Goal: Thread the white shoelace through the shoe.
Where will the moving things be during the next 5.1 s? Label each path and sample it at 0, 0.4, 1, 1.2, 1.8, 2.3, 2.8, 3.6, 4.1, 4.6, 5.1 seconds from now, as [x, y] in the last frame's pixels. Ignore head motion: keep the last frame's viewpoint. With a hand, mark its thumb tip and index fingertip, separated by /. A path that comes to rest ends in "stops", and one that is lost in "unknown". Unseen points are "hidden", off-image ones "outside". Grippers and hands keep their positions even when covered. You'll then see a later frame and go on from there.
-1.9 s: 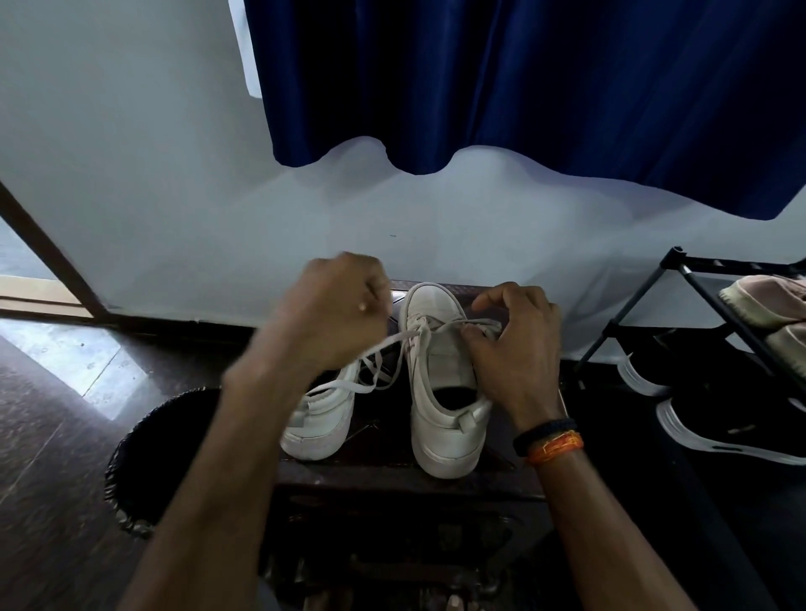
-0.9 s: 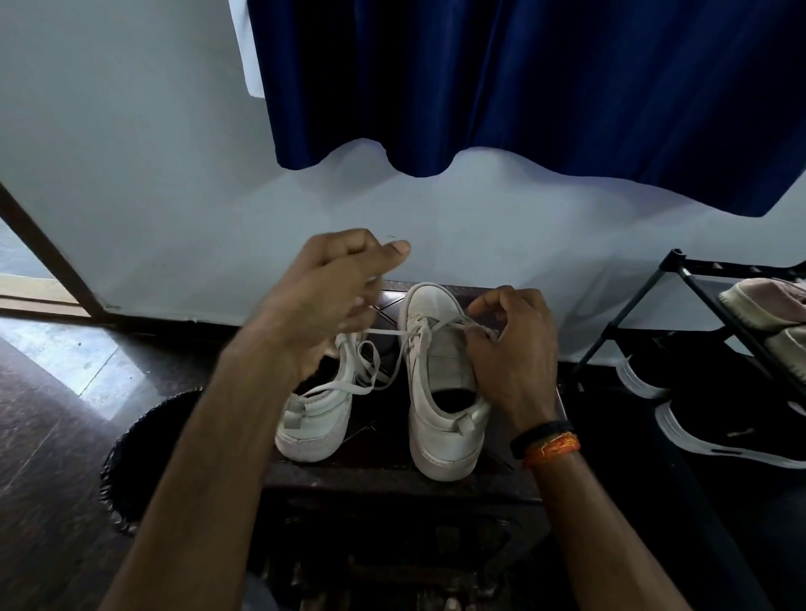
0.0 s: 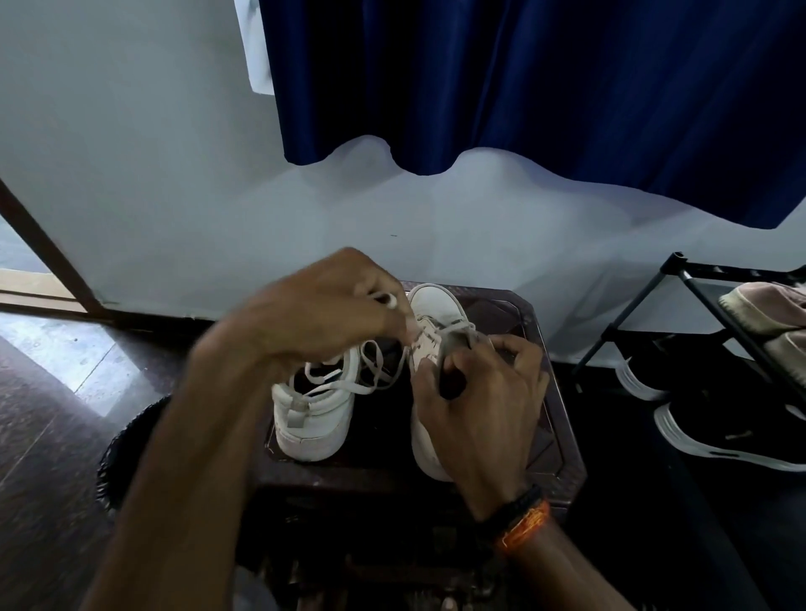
white shoelace: [416, 331] [400, 338] [399, 341] [422, 326] [437, 327] [434, 330] [431, 329] [432, 328] [420, 305] [453, 332] [468, 287]
left hand: [417, 330]/[411, 345] [429, 302]/[408, 323] [399, 289]/[388, 302] [407, 318]/[400, 308] [409, 323]/[402, 335] [423, 282]/[413, 315] [426, 288]/[415, 322] [413, 332]/[409, 312] [428, 244]/[449, 223] [379, 239]/[373, 219] [365, 275]/[379, 206]
right hand: [429, 364]/[448, 390] [421, 348]/[437, 368] [443, 328]/[443, 361] [462, 342]/[477, 332] [474, 349]/[474, 340] [466, 339]/[470, 325] [455, 332]/[448, 326] [465, 338]/[460, 302] [426, 296]/[421, 294] [497, 274]/[497, 307] [533, 253]/[514, 284]

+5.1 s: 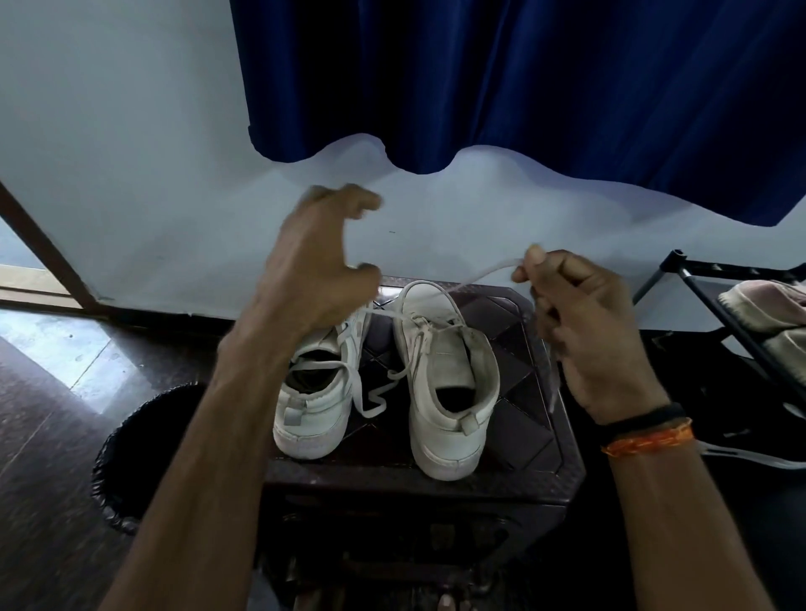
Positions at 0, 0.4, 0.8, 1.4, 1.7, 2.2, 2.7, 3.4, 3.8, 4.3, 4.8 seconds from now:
white shoelace: [469, 283] [471, 286] [456, 292] [476, 293] [460, 314] [462, 326] [467, 327] [470, 326] [473, 328] [491, 341] [504, 358]
left hand: [364, 270]/[378, 200] [459, 269]/[459, 288] [397, 281]/[410, 252] [463, 285]/[462, 292] [452, 299]/[453, 309] [449, 315]/[454, 326] [452, 323]/[460, 334] [461, 329]/[463, 336] [461, 332]/[463, 333] [464, 356]/[426, 354] [442, 365]/[419, 349]
right hand: [535, 249]/[515, 280] [489, 276]/[482, 306] [496, 292]/[499, 301] [492, 280]/[486, 296] [460, 339]/[470, 342] [479, 328]/[474, 332] [488, 334]/[478, 336] [484, 324]/[471, 331] [486, 337]/[475, 335] [518, 311]/[509, 319] [531, 376]/[536, 387]

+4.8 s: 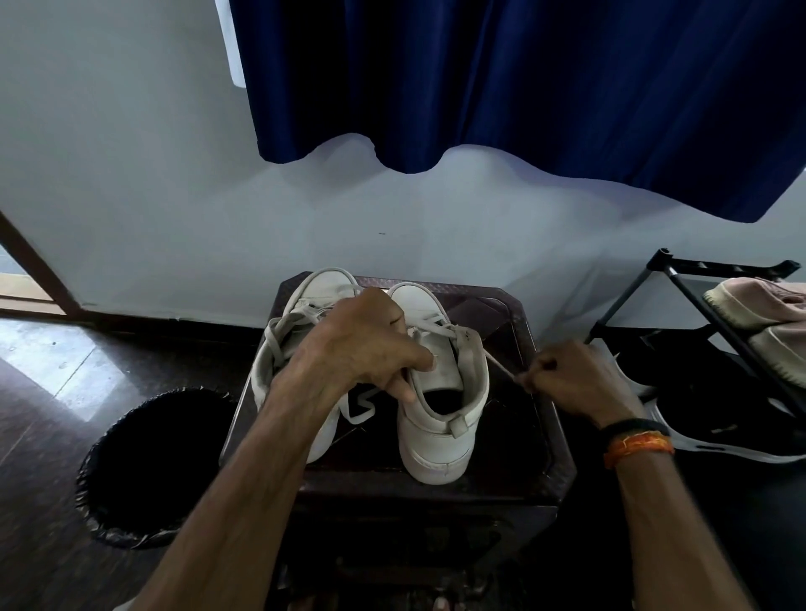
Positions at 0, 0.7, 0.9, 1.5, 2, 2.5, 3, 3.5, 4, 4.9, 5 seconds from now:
white shoelace: [494, 359] [509, 364] [486, 348] [490, 362] [504, 369] [494, 365] [511, 362] [497, 356] [455, 325] [425, 329] [422, 328]
left hand: [430, 367]/[407, 351] [428, 355]/[403, 342] [448, 353]/[408, 352] [447, 352]/[408, 352] [445, 351]/[408, 354] [436, 348]/[405, 352] [488, 327]/[485, 304] [462, 310]/[463, 313] [444, 287]/[440, 295] [412, 349]/[410, 347] [406, 350]/[410, 348]
right hand: [521, 376]/[526, 387] [522, 360]/[511, 367] [472, 333]/[461, 322] [469, 330]/[460, 308] [485, 338]/[480, 323] [490, 351]/[474, 354] [586, 243]/[513, 217] [502, 258]/[448, 271] [450, 305]/[444, 290] [432, 336]/[430, 334] [428, 333]/[426, 330]

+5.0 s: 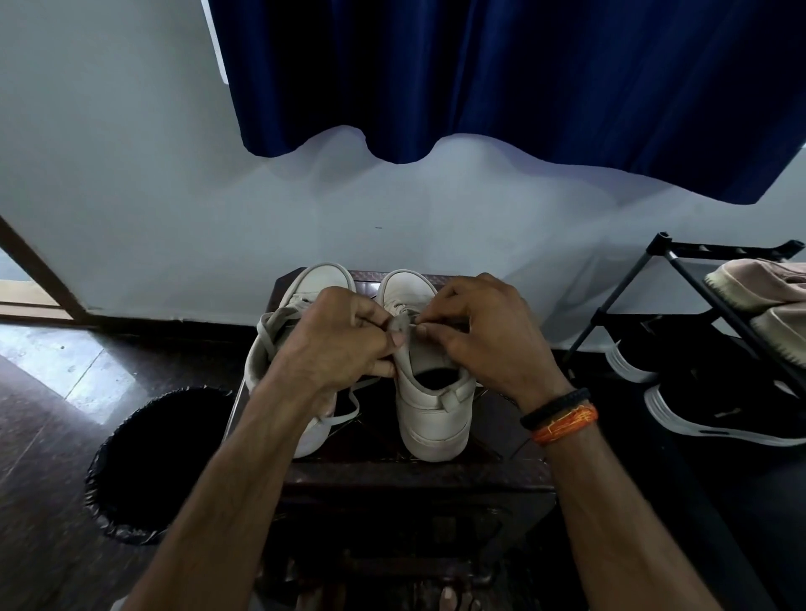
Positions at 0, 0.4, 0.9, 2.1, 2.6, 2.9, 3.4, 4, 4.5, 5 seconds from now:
white sneaker: [431, 365] [432, 367] [433, 366] [429, 362] [425, 364] [425, 364] [419, 371] [452, 358] stops
white shoelace: [414, 319] [413, 319] [413, 314] [427, 318] [420, 313] [440, 312] [407, 316] [397, 307] [436, 305] [410, 314]
left hand: [398, 341]/[402, 339] [400, 342]/[406, 338] [385, 336]/[405, 330] [365, 294]/[382, 294] [334, 271]/[347, 272] [391, 311]/[398, 317] [395, 300]/[371, 323] [321, 233]/[327, 271] [430, 285]/[409, 302] [329, 309]/[323, 312]
right hand: [420, 323]/[418, 320] [422, 327]/[419, 324] [420, 323]/[415, 316] [460, 336]/[428, 297] [459, 295]/[462, 295] [465, 278]/[463, 279] [419, 311]/[467, 312] [484, 323]/[507, 330] [479, 316]/[506, 331] [484, 314]/[507, 329]

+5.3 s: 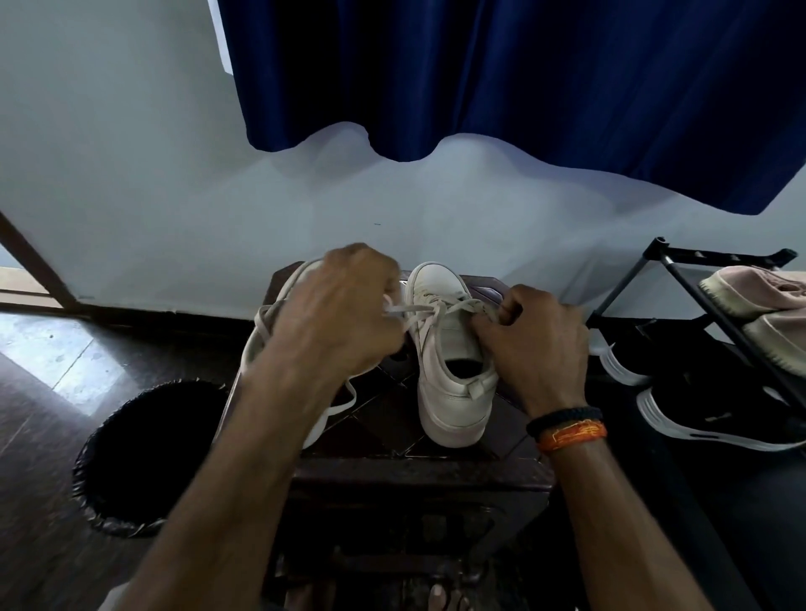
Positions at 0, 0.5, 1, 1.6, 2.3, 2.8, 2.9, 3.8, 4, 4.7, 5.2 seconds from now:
white shoelace: [419, 307] [434, 307] [423, 317] [423, 310] [426, 305] [429, 295] [433, 281] [403, 311] [420, 310] [438, 292] [447, 292]
left hand: [396, 317]/[397, 299] [412, 307]/[423, 318] [437, 274]/[417, 305] [409, 301]/[391, 314] [403, 291]/[392, 303] [412, 270]/[435, 239] [425, 259]/[447, 220] [411, 226]/[428, 230] [440, 253]/[451, 247] [353, 223]/[366, 232] [406, 273]/[419, 236]
right hand: [481, 312]/[508, 329] [486, 312]/[511, 330] [474, 306]/[501, 320] [476, 310]/[495, 311] [447, 318]/[458, 326] [462, 306]/[459, 296] [459, 297]/[450, 270] [441, 273]/[431, 228] [437, 284]/[425, 264] [509, 259]/[517, 270] [492, 273]/[494, 286]

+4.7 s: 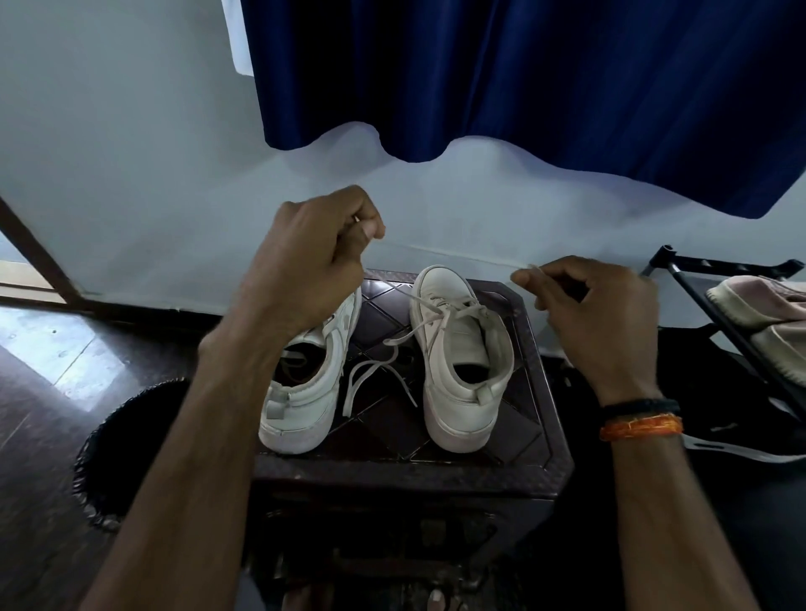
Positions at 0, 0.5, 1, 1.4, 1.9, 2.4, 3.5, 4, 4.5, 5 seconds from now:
white shoelace: [447, 296] [456, 296] [486, 296] [478, 293] [488, 287] [484, 313] stops
left hand: [364, 225]/[377, 234] [416, 276]/[430, 239] [478, 293]/[485, 286] [477, 306]/[476, 275] [476, 286]/[479, 291] [467, 320]/[473, 322] [477, 320]/[479, 323] [479, 315]/[473, 321] [472, 310]/[469, 313] [480, 309]/[474, 315]
right hand: [520, 264]/[527, 275] [502, 278]/[504, 291] [488, 294]/[481, 304] [499, 292]/[495, 298] [507, 285]/[504, 299] [493, 316]/[494, 319] [494, 326]/[485, 320] [499, 313]/[493, 313] stops

